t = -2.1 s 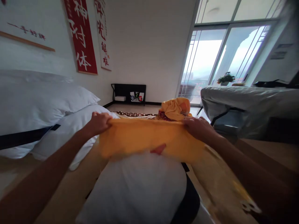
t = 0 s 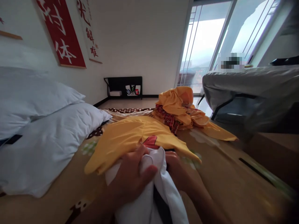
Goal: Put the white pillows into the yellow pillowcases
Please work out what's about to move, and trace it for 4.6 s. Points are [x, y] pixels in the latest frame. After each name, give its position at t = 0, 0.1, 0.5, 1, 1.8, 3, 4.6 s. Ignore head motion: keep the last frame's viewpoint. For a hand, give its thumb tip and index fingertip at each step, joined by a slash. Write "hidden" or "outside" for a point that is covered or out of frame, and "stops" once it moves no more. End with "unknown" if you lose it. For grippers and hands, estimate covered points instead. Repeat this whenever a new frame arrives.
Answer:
yellow pillowcase: [135, 136] [135, 136] [135, 136] [135, 136] [129, 136] [130, 135] hidden
white pillow with dark stripe: [149, 190] [150, 192] [145, 190] [143, 177] [140, 180] [142, 179] [147, 187]
left hand: [154, 162]/[152, 161] [163, 172]/[154, 165] [143, 143]/[141, 153] unknown
right hand: [152, 168]/[165, 173] [151, 170]/[166, 174] [164, 169]/[157, 151] [137, 181]/[136, 155] [147, 210]/[120, 190] [163, 195]/[133, 181] [175, 177]/[148, 161]

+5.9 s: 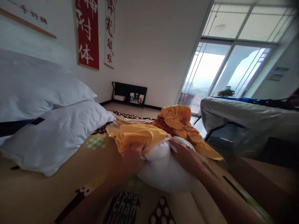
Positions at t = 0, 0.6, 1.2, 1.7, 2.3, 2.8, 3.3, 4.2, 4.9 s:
yellow pillowcase: [140, 135] [136, 131] [138, 131] [137, 131] [131, 137] [132, 139] [137, 137] [134, 136] [134, 140]
white pillow with dark stripe: [164, 167] [158, 161] [158, 160] [160, 157] [157, 159] [156, 177] [141, 188] [130, 187] [130, 179]
left hand: [142, 157]/[144, 151] [131, 147]/[133, 143] [134, 144]/[136, 144] [141, 151]/[140, 156] [140, 150]/[140, 158] [129, 163]/[128, 161] [165, 167]/[169, 149] [123, 161]/[128, 153] [130, 158]/[127, 161]
right hand: [172, 148]/[166, 142] [147, 166]/[145, 152] [159, 148]/[157, 141] [157, 146]/[152, 142] [141, 161]/[141, 152] [186, 187]/[206, 175] [150, 193]/[148, 176] [136, 217]/[129, 202] [135, 156]/[130, 152]

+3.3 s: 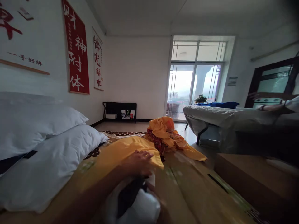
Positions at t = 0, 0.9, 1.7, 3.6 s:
yellow pillowcase: [126, 151] [124, 151] [123, 154] [153, 131]
white pillow with dark stripe: [133, 196] [123, 195] [124, 192] [147, 162]
left hand: [151, 172]/[153, 157] [116, 175]/[120, 167] [121, 170]/[119, 173] [144, 133]/[145, 132]
right hand: [141, 198]/[139, 184] [129, 220]/[122, 209] [127, 169]/[122, 166] [140, 180]/[138, 167]

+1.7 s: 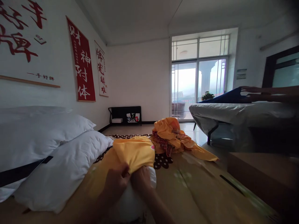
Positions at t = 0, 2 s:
yellow pillowcase: [128, 156] [154, 132]
white pillow with dark stripe: [132, 193] [151, 163]
left hand: [127, 171]/[125, 174] [146, 134]/[146, 133]
right hand: [133, 171]/[128, 168] [145, 180]/[142, 168]

